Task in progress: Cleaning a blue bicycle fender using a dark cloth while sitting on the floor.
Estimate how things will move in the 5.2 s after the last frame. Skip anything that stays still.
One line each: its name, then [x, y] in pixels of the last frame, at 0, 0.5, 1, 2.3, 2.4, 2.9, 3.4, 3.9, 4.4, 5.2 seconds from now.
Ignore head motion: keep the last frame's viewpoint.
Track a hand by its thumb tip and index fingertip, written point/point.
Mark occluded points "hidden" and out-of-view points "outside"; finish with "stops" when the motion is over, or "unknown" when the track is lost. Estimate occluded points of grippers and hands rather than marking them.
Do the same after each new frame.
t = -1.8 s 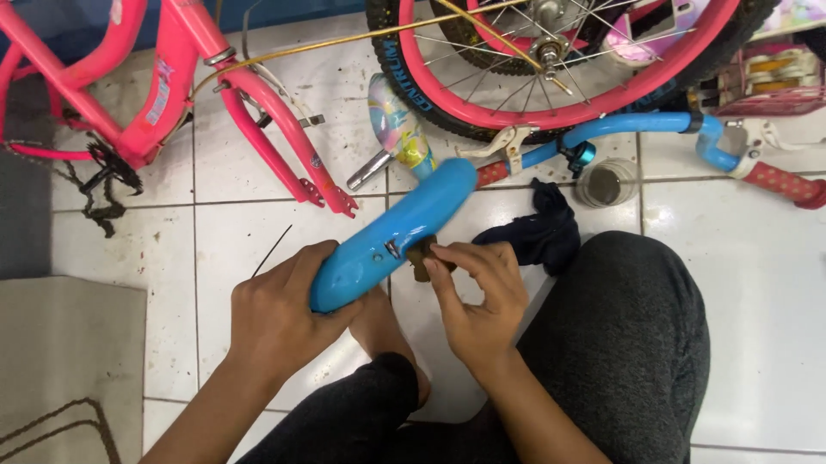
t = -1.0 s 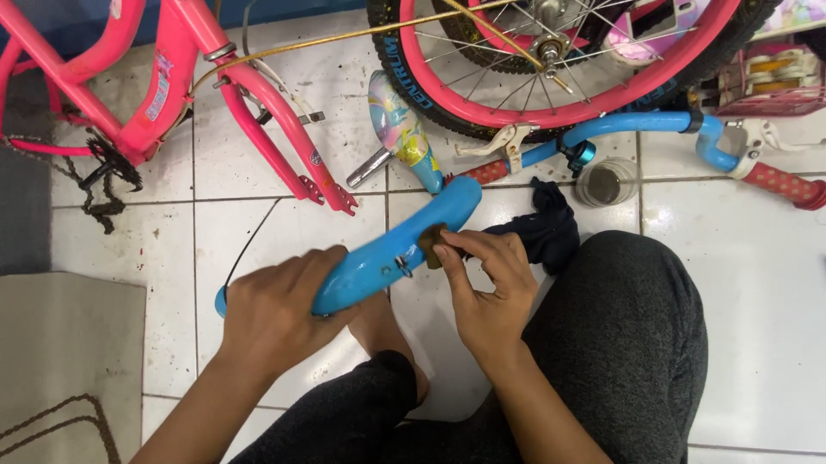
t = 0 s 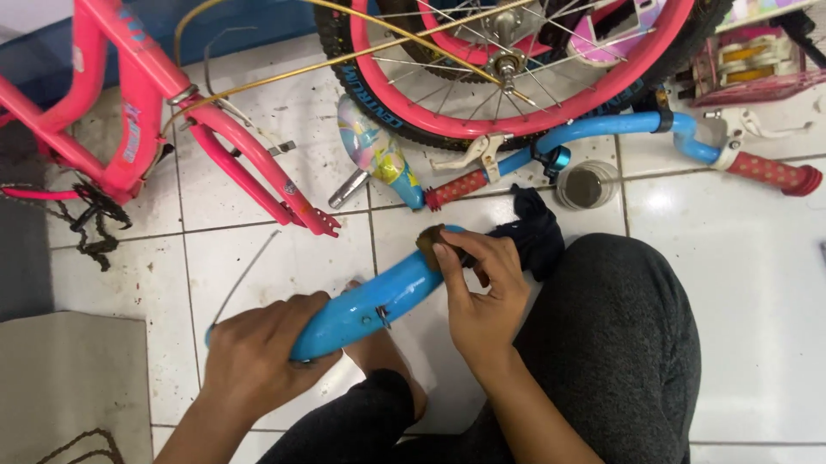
blue bicycle fender: [343, 318] [348, 314] [333, 290] [349, 272] [355, 275] [367, 269] [371, 276] [354, 279] [355, 295] [348, 316]
small brown sponge: [432, 244] [439, 230] [448, 222] [513, 226] [571, 209] [612, 184] [601, 183] stops
dark navy cloth: [534, 235] [534, 235] [534, 235] [534, 235] [534, 235] [534, 235] [521, 240] [500, 245] [427, 241] [404, 280]
left hand: [333, 337]/[317, 295] [337, 331]/[328, 291] [317, 315]/[302, 274] [343, 308]/[327, 261] [353, 307]/[339, 259] [351, 309]/[349, 263] [373, 307]/[351, 265] [357, 300]/[336, 262] [351, 315]/[338, 272] [347, 346]/[331, 287]
right hand: [433, 249]/[443, 232] [442, 236]/[451, 221] [454, 233]/[462, 211] [520, 234]/[523, 216] [576, 214]/[584, 201] [618, 201]/[625, 183] [528, 237]/[541, 215] [514, 256]/[518, 223] [440, 280]/[420, 250] [401, 312]/[391, 280]

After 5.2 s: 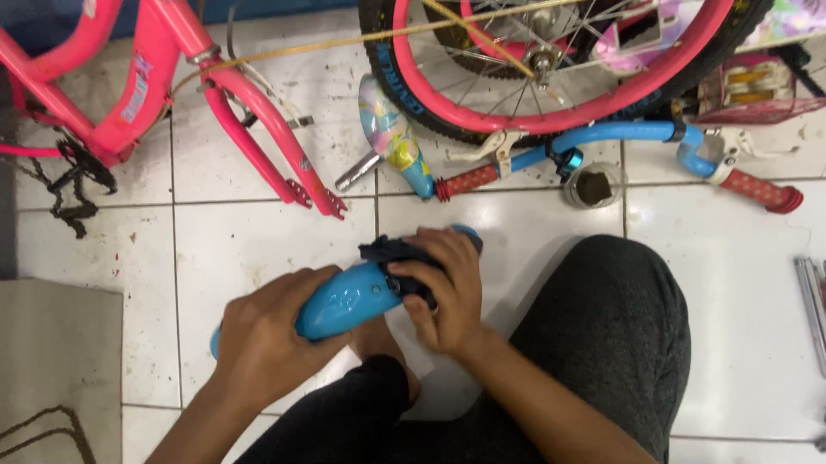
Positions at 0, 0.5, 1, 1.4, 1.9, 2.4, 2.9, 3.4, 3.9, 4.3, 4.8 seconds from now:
dark navy cloth: [408, 264] [406, 268] [396, 261] [411, 254] [426, 232] [423, 236] [421, 249] [394, 269] [397, 272] [373, 283] [374, 290]
left hand: [343, 329]/[332, 270] [341, 336]/[334, 284] [324, 336]/[322, 278] [334, 322]/[326, 273] [336, 313]/[322, 273] [335, 311]/[323, 273] [342, 313]/[332, 274] [345, 322]/[334, 273] [343, 318]/[332, 278] [340, 322]/[332, 279] [336, 329]/[329, 280]
right hand: [403, 295]/[394, 265] [408, 293]/[401, 267] [407, 285]/[399, 254] [425, 274]/[412, 246] [435, 238]/[424, 222] [436, 248]/[422, 229] [443, 259]/[420, 240] [415, 287]/[388, 266] [419, 290]/[396, 268] [397, 303]/[370, 278] [404, 323]/[380, 294]

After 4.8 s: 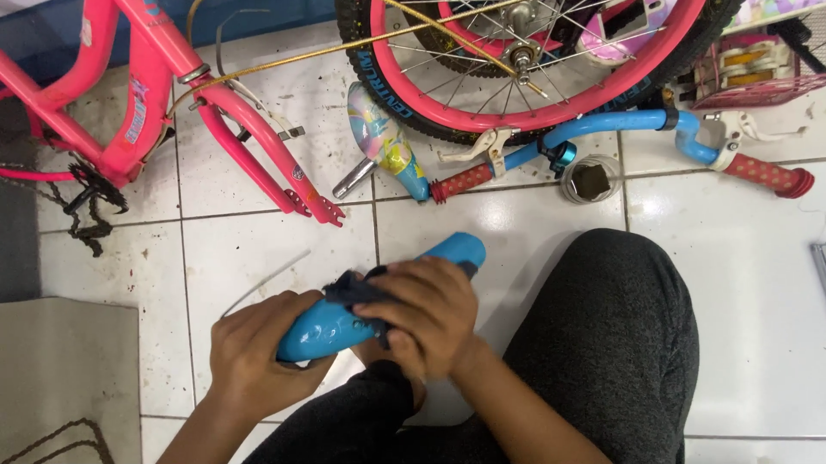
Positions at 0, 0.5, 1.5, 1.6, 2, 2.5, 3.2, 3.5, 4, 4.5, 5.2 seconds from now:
blue bicycle fender: [336, 325] [335, 323] [331, 322] [332, 320] [330, 323] [329, 320] [338, 307] [313, 313] [326, 298] [309, 307] [325, 289]
dark navy cloth: [364, 298] [366, 289] [382, 271] [402, 258] [382, 276] [397, 260] [314, 293] [328, 289] [369, 298] [327, 283] [356, 295]
left hand: [325, 341]/[313, 293] [325, 331]/[320, 295] [334, 329]/[320, 292] [333, 328]/[323, 285] [334, 332]/[325, 282] [330, 323]/[321, 293] [330, 322]/[323, 302] [326, 316]/[307, 287] [346, 323]/[314, 262] [326, 308]/[273, 247] [332, 305]/[299, 278]
right hand: [387, 334]/[363, 306] [389, 312]/[368, 297] [403, 276]/[381, 262] [425, 251]/[408, 245] [406, 290]/[380, 270] [421, 260]/[397, 253] [308, 322]/[308, 282] [325, 317]/[324, 272] [368, 326]/[362, 308] [342, 327]/[320, 295] [371, 320]/[366, 319]

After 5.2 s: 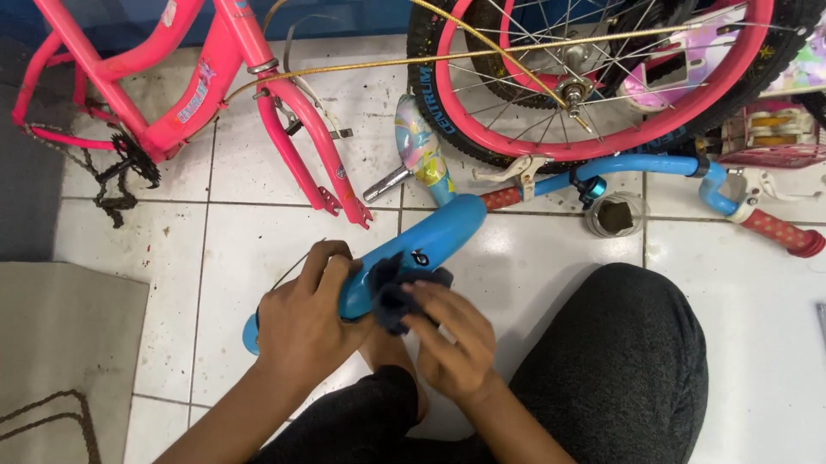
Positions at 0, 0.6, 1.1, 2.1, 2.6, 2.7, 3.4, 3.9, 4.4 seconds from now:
blue bicycle fender: [368, 281] [371, 279] [366, 303] [375, 317] [377, 310] [377, 312] [361, 297] [359, 289] [357, 289]
dark navy cloth: [400, 290] [400, 292] [430, 278] [423, 306] [444, 291] [437, 302] [408, 289] [402, 265] [388, 287]
left hand: [371, 298]/[348, 265] [376, 289]/[355, 277] [375, 312]/[372, 286] [379, 329]/[383, 297] [382, 325]/[381, 289] [380, 328]/[383, 295] [372, 298]/[358, 282] [375, 293]/[356, 266] [356, 285]/[350, 268]
right hand: [411, 316]/[407, 314] [407, 318]/[401, 309] [452, 284]/[425, 265] [416, 331]/[402, 309] [444, 289]/[435, 282] [424, 307]/[418, 298] [394, 321]/[380, 292] [401, 304]/[385, 268] [377, 325]/[366, 293]

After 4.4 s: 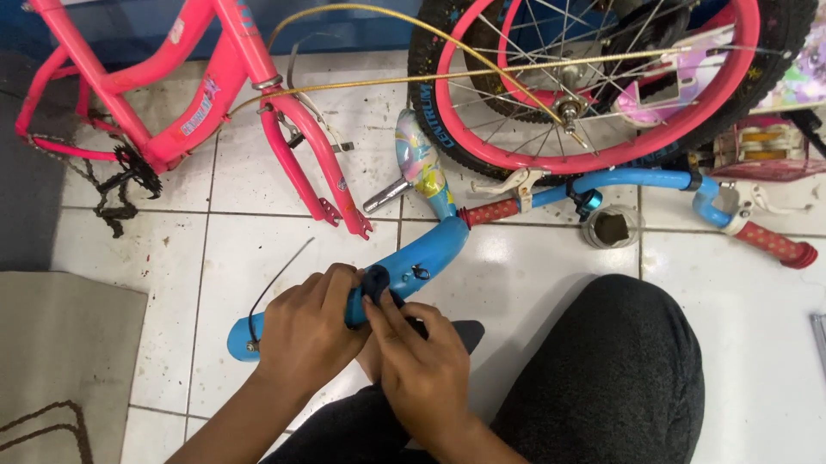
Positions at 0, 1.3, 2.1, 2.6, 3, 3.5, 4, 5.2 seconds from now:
blue bicycle fender: [357, 299] [364, 310] [358, 302] [364, 289] [367, 284] [365, 284] [363, 288] [362, 301]
dark navy cloth: [388, 296] [406, 277] [399, 277] [376, 290] [402, 276] [399, 297] [430, 284] [470, 252]
left hand: [357, 295]/[351, 278] [369, 308]/[359, 291] [362, 305]/[353, 284] [362, 299]/[343, 275] [373, 306]/[338, 275] [379, 311]/[337, 277] [373, 315]/[332, 282] [360, 323]/[333, 304]
right hand: [378, 335]/[367, 303] [408, 322]/[405, 271] [396, 328]/[392, 271] [388, 323]/[370, 290] [418, 302]/[400, 284] [394, 320]/[385, 298] [429, 292]/[419, 279] [464, 261]/[467, 244]

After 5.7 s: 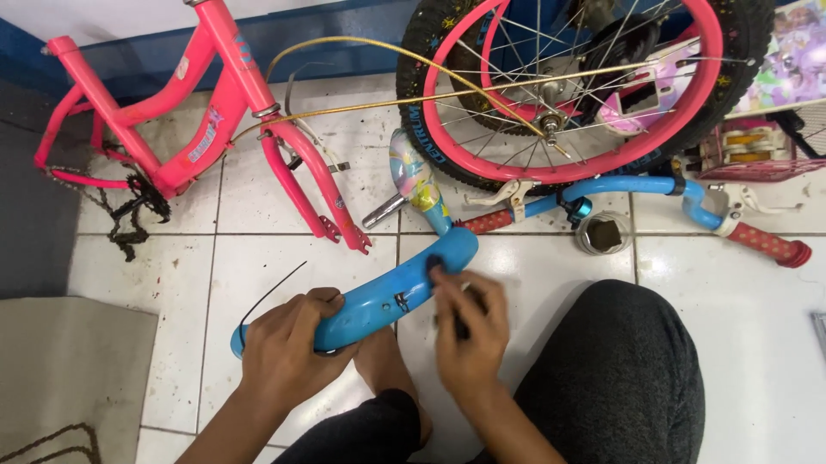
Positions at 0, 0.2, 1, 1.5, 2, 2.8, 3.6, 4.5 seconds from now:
blue bicycle fender: [357, 313] [356, 315] [353, 323] [357, 327] [349, 327] [342, 321] [341, 304] [349, 307]
dark navy cloth: [447, 281] [461, 256] [441, 266] [404, 293] [408, 294] [391, 292] [390, 303] [383, 289]
left hand: [362, 331]/[329, 307] [365, 327]/[334, 309] [362, 324]/[342, 312] [363, 336]/[354, 310] [366, 333]/[353, 303] [362, 326]/[350, 304] [354, 311]/[330, 292] [359, 317]/[339, 298]
right hand: [435, 293]/[436, 274] [451, 268]/[451, 250] [442, 276]/[432, 258] [416, 308]/[406, 288] [422, 307]/[410, 287] [406, 316]/[391, 306] [388, 330]/[385, 327] [378, 332]/[365, 314]

